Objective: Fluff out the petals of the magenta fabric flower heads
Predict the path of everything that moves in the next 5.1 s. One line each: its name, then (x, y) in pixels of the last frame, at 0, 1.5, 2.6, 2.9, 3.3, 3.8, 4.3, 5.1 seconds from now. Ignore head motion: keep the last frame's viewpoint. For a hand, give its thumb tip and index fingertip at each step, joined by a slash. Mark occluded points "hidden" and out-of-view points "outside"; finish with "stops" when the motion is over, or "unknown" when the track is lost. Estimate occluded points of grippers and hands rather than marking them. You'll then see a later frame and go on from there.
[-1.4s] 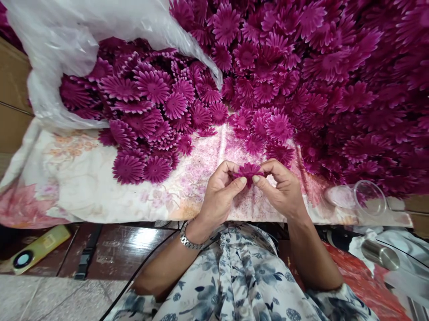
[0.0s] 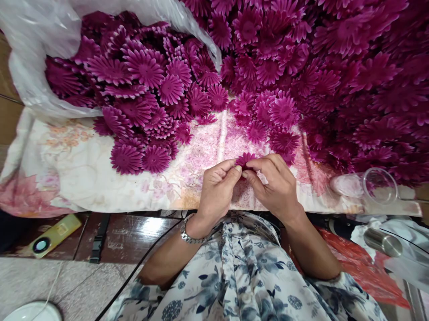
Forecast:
small magenta fabric flower head: (245, 161) (246, 161) (246, 174) (241, 170) (246, 166) (235, 171) (243, 166) (264, 164)
magenta fabric petal layer: hidden hidden hidden hidden hidden (265, 165) (277, 161) hidden
left hand: (249, 167)/(250, 165) (249, 165)/(246, 169) (245, 172)/(244, 180) (239, 170)/(235, 177) (242, 168)/(238, 172) (236, 169)/(230, 173) (245, 167)/(238, 170) (263, 177)/(266, 176)
right hand: (248, 172)/(247, 172) (248, 169)/(252, 169) (256, 172)/(248, 168) (277, 164)/(270, 156) (258, 169)/(263, 163) (273, 161)/(272, 166) (285, 158)/(279, 162) (274, 167)/(270, 172)

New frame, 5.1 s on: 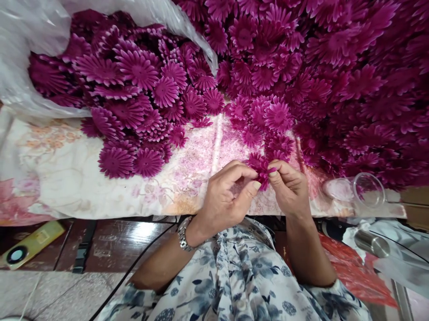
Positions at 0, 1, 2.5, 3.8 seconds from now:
small magenta fabric flower head: (259, 169) (258, 170) (247, 136) hidden
bunch of magenta fabric flowers: (278, 147) (278, 147) (297, 100) hidden
left hand: (257, 182)/(260, 181) (252, 165)/(252, 172) (234, 171)/(242, 169) (128, 194)/(146, 194)
right hand: (269, 172)/(264, 177) (268, 166)/(263, 163) (282, 116)/(281, 102) (157, 170)/(145, 156)

